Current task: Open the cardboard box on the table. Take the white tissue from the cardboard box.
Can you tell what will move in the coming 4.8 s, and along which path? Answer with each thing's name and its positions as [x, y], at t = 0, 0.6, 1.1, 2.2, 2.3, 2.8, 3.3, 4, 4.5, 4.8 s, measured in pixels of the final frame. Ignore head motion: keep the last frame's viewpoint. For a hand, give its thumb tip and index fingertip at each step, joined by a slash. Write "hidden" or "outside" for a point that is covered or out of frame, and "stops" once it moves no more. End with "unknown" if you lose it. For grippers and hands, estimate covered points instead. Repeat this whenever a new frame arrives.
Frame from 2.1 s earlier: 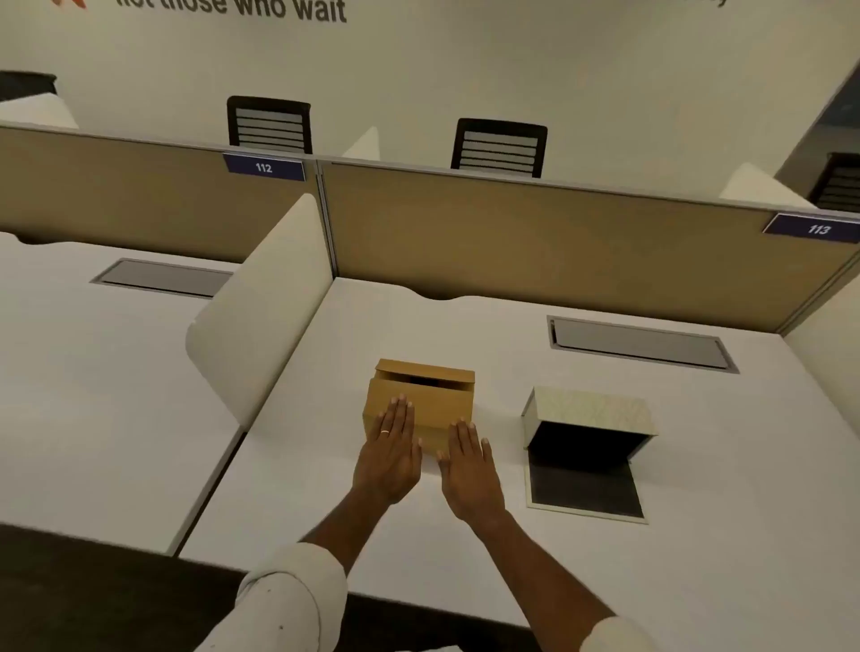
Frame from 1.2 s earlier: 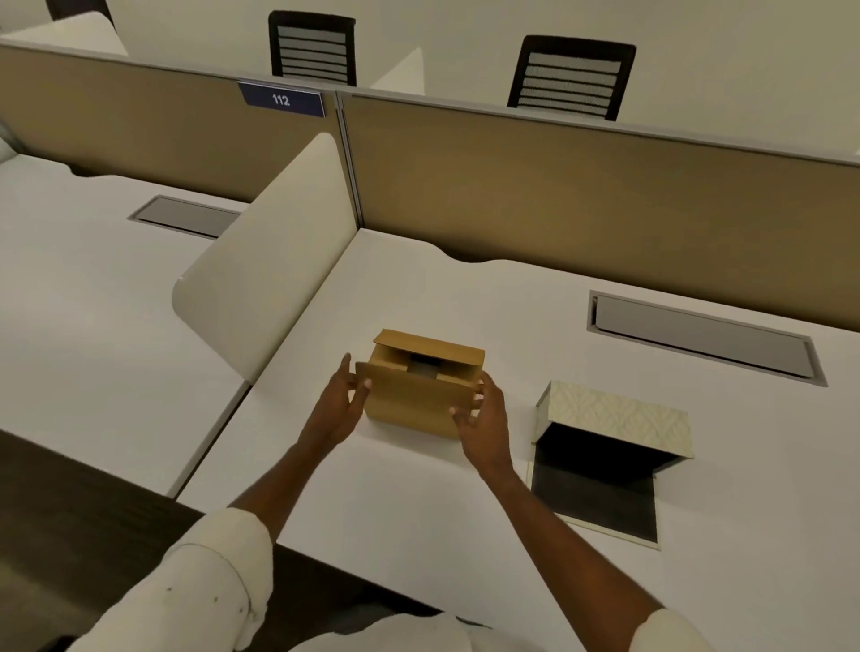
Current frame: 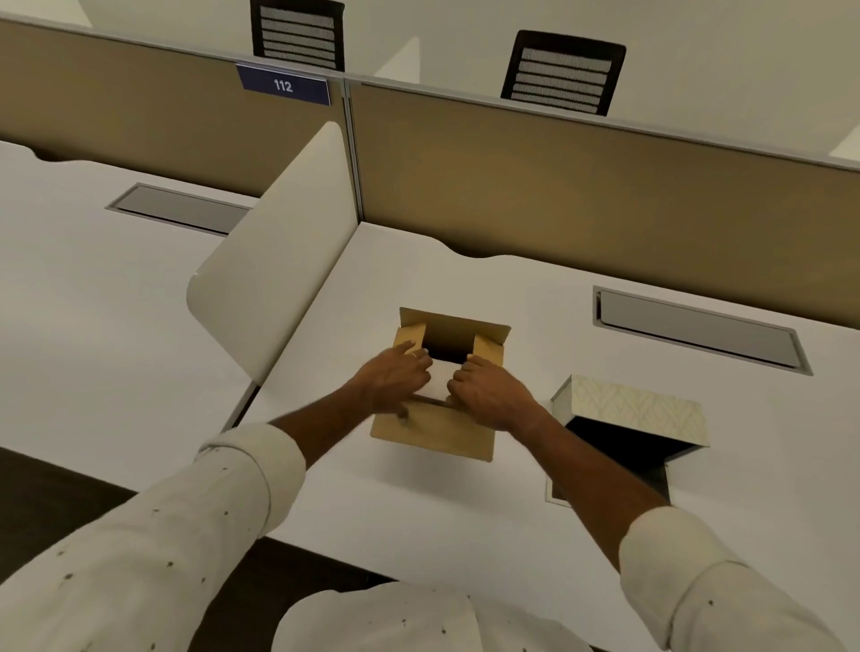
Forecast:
stack of white tissues: [439, 379] [439, 379] [439, 379] [443, 383] [443, 383] [445, 388] [444, 392] [434, 357] [436, 361] [439, 350]
left hand: [407, 414]/[421, 378] [387, 404]/[424, 315] [407, 400]/[428, 318] [429, 386]/[433, 361] [426, 392]/[427, 369] [429, 401]/[428, 385] [430, 402]/[435, 379] [408, 376]/[422, 327] [404, 382]/[418, 323] [401, 374]/[404, 307]
right hand: [451, 398]/[461, 397] [486, 408]/[479, 330] [474, 398]/[480, 314] [447, 375]/[457, 368] [434, 374]/[455, 372] [441, 391]/[456, 388] [446, 400]/[448, 369] [456, 383]/[453, 338] [468, 396]/[466, 336] [471, 386]/[489, 323]

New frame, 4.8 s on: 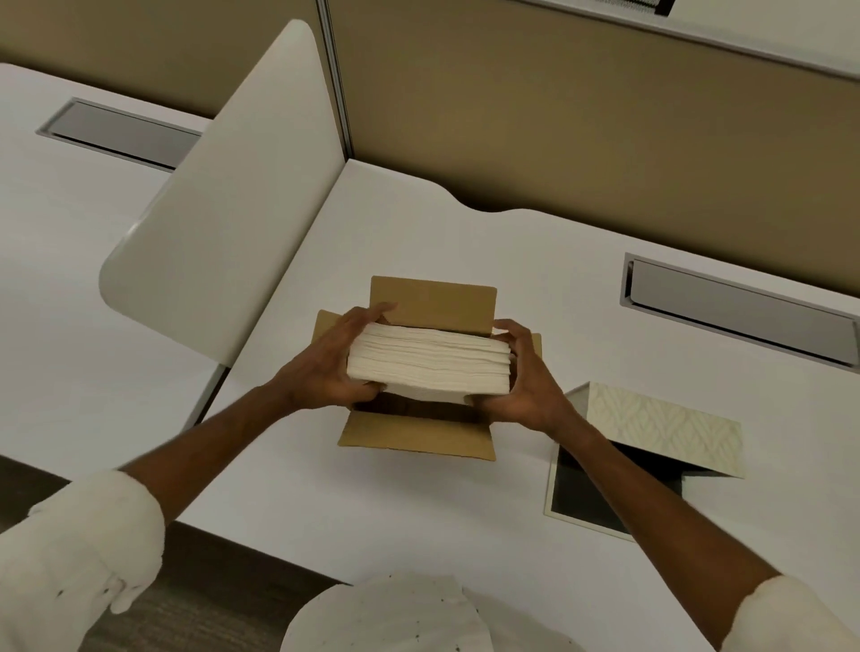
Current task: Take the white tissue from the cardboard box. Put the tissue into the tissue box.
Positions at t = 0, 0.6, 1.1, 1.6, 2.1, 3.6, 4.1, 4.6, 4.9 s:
stack of white tissues: [430, 362] [487, 406] [637, 540] [634, 494] [633, 491] [630, 489] [631, 488] [637, 492] [644, 501]
left hand: [382, 388]/[388, 304] [442, 387]/[435, 362] [603, 512]/[583, 485] [602, 477]/[575, 450] [587, 456]/[562, 452] [582, 465]/[562, 449] [584, 464]/[568, 450] [595, 469]/[564, 450] [662, 575]/[664, 520]
right hand: [468, 404]/[495, 325] [547, 395]/[543, 369] [693, 541]/[680, 521] [694, 487]/[685, 478] [714, 490]/[709, 485] [699, 491]/[689, 487] [696, 491]/[693, 488] [716, 490]/[729, 497] [715, 454]/[732, 427]

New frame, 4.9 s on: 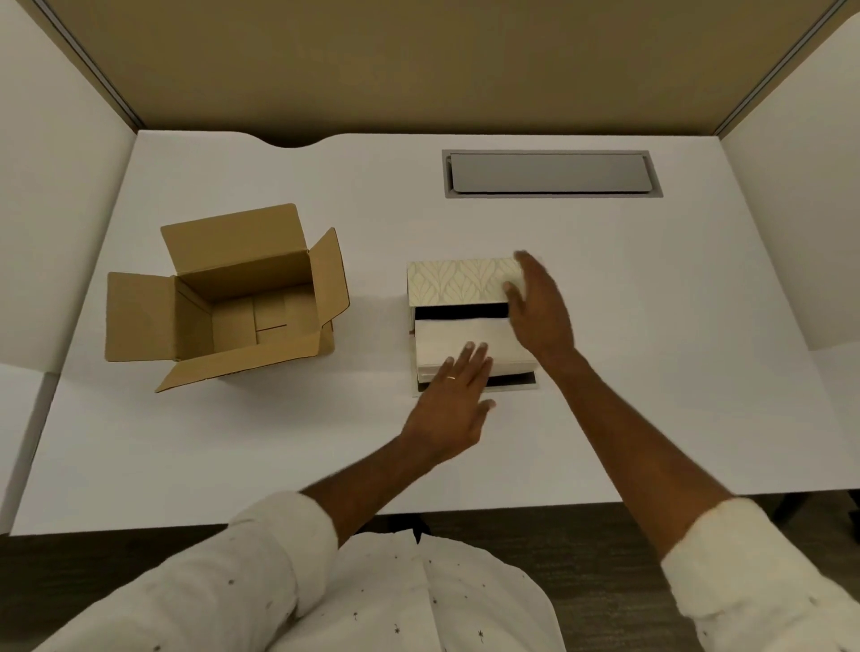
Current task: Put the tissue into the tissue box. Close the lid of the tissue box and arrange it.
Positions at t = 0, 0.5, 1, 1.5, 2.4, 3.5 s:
stack of white tissues: [470, 345] [475, 347] [476, 358] [467, 368] hidden hidden
cream patterned tissue box: [469, 298] [476, 299] [478, 313] [481, 324] [482, 343] [482, 324]
left hand: [492, 398]/[488, 354] [499, 405]/[485, 353] [497, 416]/[480, 356] [481, 416]/[491, 368] [452, 406]/[441, 351] [482, 370]/[451, 325]
right hand: [510, 283]/[521, 257] [467, 299]/[474, 260] [469, 321]/[476, 283] [480, 335]/[480, 301] [512, 386]/[493, 351] [509, 376]/[525, 331]

